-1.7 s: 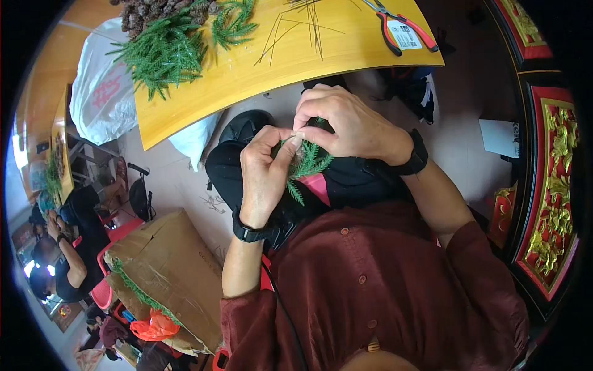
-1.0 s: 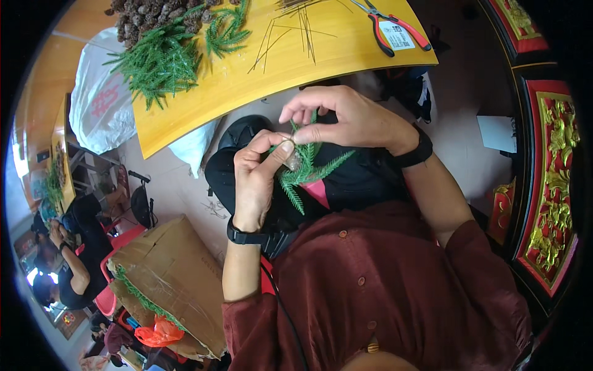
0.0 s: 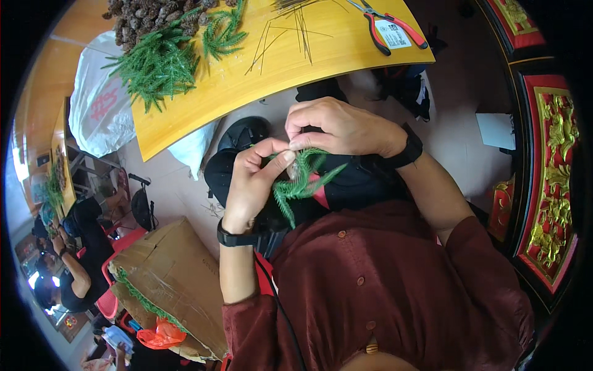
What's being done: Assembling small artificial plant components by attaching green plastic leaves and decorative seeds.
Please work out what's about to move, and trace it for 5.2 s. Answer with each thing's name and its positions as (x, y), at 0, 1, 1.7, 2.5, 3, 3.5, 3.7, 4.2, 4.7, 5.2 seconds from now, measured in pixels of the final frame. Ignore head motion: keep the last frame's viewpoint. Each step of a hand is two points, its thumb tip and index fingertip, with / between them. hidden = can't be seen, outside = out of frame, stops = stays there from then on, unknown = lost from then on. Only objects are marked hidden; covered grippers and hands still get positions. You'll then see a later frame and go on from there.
green leaf wreath with pine cone: (300, 174) (298, 163) (284, 176) (289, 140) (274, 194) (281, 320) (279, 322) (267, 315) (270, 320) (275, 323)
red and black pliers: (381, 20) (381, 20) (381, 20) (381, 20) (384, 23) (390, 37) (305, 138) (292, 200) (293, 200) (298, 203)
left hand: (293, 155)/(297, 156) (289, 145)/(288, 145) (278, 149)/(288, 150) (277, 136)/(275, 133) (256, 166)/(260, 164) (265, 313)/(265, 306) (265, 315)/(267, 311) (245, 306)/(247, 302) (251, 312)/(253, 308) (267, 314)/(270, 309)
right hand: (299, 150)/(298, 140) (304, 138)/(299, 134) (303, 145)/(292, 132) (310, 91)/(310, 90) (383, 47)/(412, 19) (416, 108)/(434, 91) (320, 282)/(317, 262) (298, 286)/(291, 277) (296, 284)/(283, 279) (294, 285)/(281, 284)

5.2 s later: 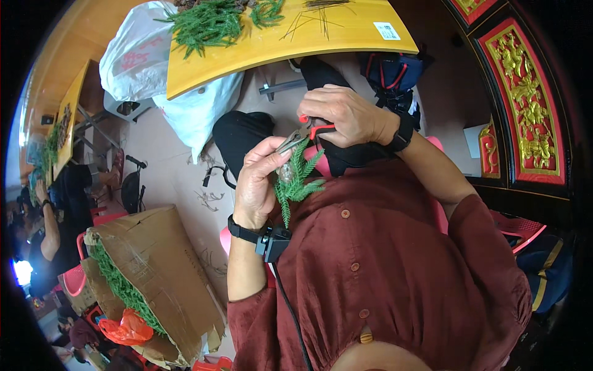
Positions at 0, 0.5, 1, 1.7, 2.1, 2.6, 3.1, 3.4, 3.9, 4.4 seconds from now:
green leaf wreath with pine cone: (292, 177) (287, 158) (286, 142) (281, 141) (285, 147) (279, 141) (281, 146) (270, 150) (254, 145) (230, 178)
red and black pliers: (309, 130) (302, 129) (302, 126) (305, 132) (297, 129) (302, 131) (299, 129) (279, 124) (277, 142) (241, 160)
left hand: (287, 151)/(292, 144) (278, 141)/(279, 138) (274, 134)/(273, 129) (271, 138)/(267, 130) (274, 139)/(272, 131) (266, 136)/(263, 129) (266, 137)/(263, 128) (259, 137)/(257, 129) (241, 139)/(237, 128) (205, 159)/(215, 160)
right hand: (317, 134)/(307, 117) (314, 141)/(315, 125) (314, 139)/(317, 130) (313, 145)/(321, 138) (308, 142)/(317, 135) (308, 143)/(318, 137) (311, 137)/(317, 128) (301, 112)/(301, 103) (292, 152)/(299, 140) (255, 176)/(254, 158)

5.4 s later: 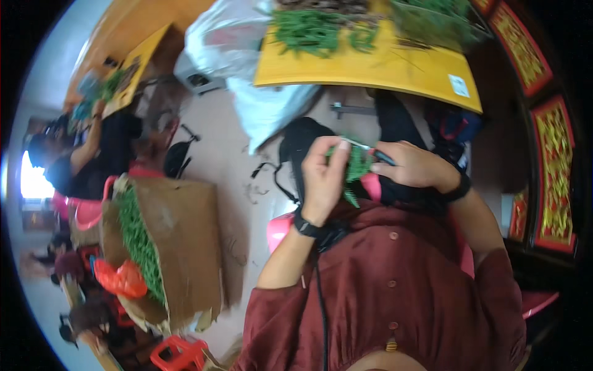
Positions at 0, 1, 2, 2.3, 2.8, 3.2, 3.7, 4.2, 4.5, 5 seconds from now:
green leaf wreath with pine cone: (352, 166) (298, 209) (311, 229) (311, 193) (361, 161) (366, 159) (363, 145) (360, 141) (359, 141) (359, 150)
red and black pliers: (375, 153) (330, 188) (343, 209) (325, 175) (381, 148) (385, 150) (383, 150) stops
left hand: (343, 146)/(346, 147) (286, 191)/(287, 189) (300, 209)/(302, 206) (298, 180)/(299, 174) (354, 147)/(355, 143) (357, 146)/(357, 142) (358, 145)/(354, 141) (354, 145)/(349, 140) stops
right hand: (374, 169)/(376, 161) (337, 208)/(330, 183) (352, 213)/(354, 199) (338, 182)/(337, 172) (386, 156)/(389, 144) (384, 170)/(388, 159) (383, 170)/(388, 160) (382, 164)/(387, 154) (380, 165)/(385, 153) (379, 162)/(382, 149)

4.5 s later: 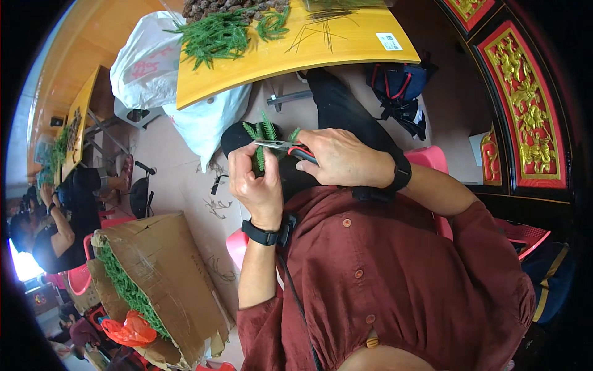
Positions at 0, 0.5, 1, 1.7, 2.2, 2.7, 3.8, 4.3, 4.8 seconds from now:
green leaf wreath with pine cone: (271, 146) (277, 153) (285, 148) (297, 103) outside hidden hidden hidden hidden
red and black pliers: (294, 148) (299, 145) (308, 130) (318, 111) outside outside (386, 27) stops
left hand: (264, 152)/(256, 148) (268, 148)/(263, 142) (272, 139)/(272, 131) (296, 128)/(263, 100) (122, 14)/outside unknown
right hand: (305, 164)/(308, 149) (306, 160)/(307, 143) (316, 141)/(317, 128) (343, 109)/(342, 99) outside outside (370, 9)/(383, 3) (340, 11)/outside (318, 34)/(309, 10)

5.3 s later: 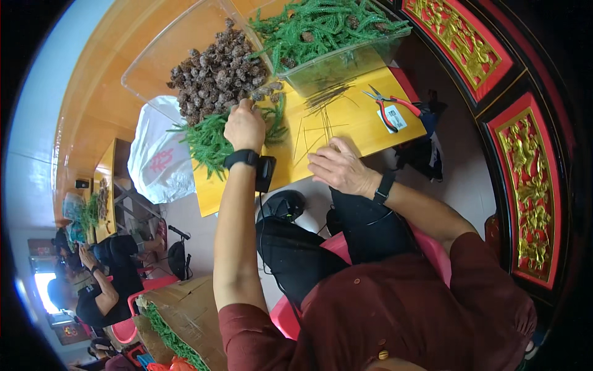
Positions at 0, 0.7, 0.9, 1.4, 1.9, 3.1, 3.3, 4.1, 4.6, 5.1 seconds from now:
small brown pine cone: (248, 100) (237, 97) (229, 110) (234, 208) (273, 259) (277, 221) (273, 215) (280, 213) (286, 214) (288, 214)
thin brown wire: (301, 139) (301, 139) (302, 111) (304, 113) (309, 200) (300, 206) (302, 210) (298, 216) (301, 217) (295, 219)
left hand: (255, 109)/(249, 105) (243, 98)/(238, 100) (225, 111)/(223, 106) (222, 212)/(229, 200) (263, 266)/(265, 255) (269, 225)/(272, 211) (270, 221)/(266, 206) (283, 221)/(270, 205) (287, 219)/(279, 208) (280, 216)/(281, 209)
right hand: (318, 180)/(312, 168) (306, 106)/(312, 104) (295, 111)/(302, 109) (285, 128)/(289, 130) (297, 233)/(300, 241) (293, 213)/(290, 214) (291, 213)/(286, 209) (295, 213)/(294, 208) stops

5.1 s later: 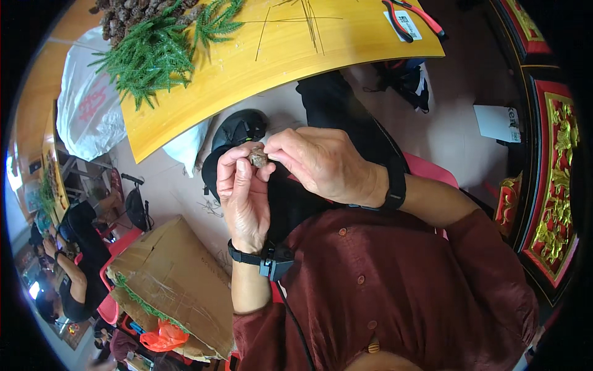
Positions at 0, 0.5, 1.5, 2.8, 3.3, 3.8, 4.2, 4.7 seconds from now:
small brown pine cone: (258, 158) (259, 160) (271, 155) (270, 184) (287, 181) (273, 177) (266, 180) (274, 181)
thin brown wire: (263, 153) (258, 160) (258, 157) (273, 164) (277, 162) (269, 164) (268, 168) (269, 171)
left hand: (240, 163)/(243, 149) (241, 167)/(246, 149) (254, 160)/(259, 149) (254, 175)/(257, 176) (277, 169)/(267, 157) (266, 169)/(280, 166) (262, 174)/(273, 174) (268, 175)/(280, 171)
right hand: (278, 156)/(277, 147) (279, 160)/(279, 152) (287, 144)/(291, 140) (285, 150)/(268, 142) (283, 163)/(277, 167) (277, 161)/(280, 161) (280, 164)/(278, 161) (287, 169)/(276, 166)

